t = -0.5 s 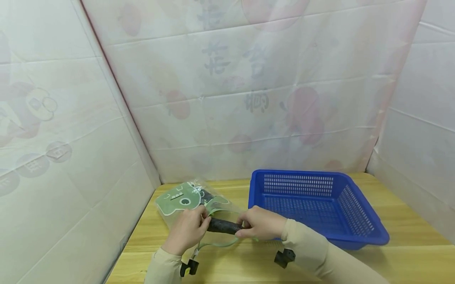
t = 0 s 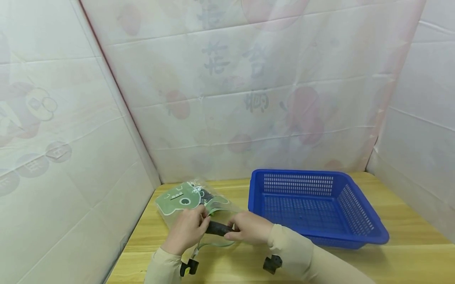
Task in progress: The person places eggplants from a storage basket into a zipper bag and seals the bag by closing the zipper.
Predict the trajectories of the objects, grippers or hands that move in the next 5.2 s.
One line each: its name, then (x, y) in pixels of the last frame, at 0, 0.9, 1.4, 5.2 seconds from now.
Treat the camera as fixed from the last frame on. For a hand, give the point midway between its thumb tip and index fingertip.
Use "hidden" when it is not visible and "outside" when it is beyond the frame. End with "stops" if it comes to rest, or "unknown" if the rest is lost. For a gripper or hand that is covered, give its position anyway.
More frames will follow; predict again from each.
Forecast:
dark purple eggplant: (220, 229) (213, 229) (212, 225) hidden
right hand: (233, 239) (219, 239) (217, 234) unknown

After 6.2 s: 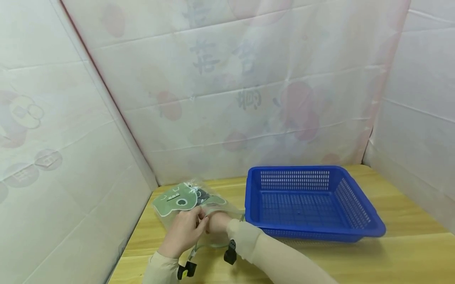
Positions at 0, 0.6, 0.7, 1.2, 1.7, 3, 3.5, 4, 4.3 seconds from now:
left hand: (211, 222) (209, 221) (209, 221) (209, 221) (210, 220) (202, 220) (201, 215) stops
right hand: (211, 230) (209, 234) (210, 235) (208, 247) (207, 245) (212, 219) (213, 218) (212, 214) (209, 213)

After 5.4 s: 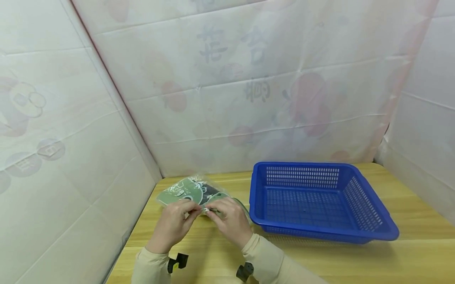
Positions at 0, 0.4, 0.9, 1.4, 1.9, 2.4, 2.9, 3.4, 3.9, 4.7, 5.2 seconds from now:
left hand: (206, 214) (205, 213) (200, 210) (196, 208) (190, 204) (184, 201) (178, 198) (170, 195) (165, 193) (162, 193) unknown
right hand: (212, 211) (212, 212) (212, 213) (213, 217) (215, 219) (215, 219) (216, 219) (220, 217) (227, 213) (235, 210) unknown

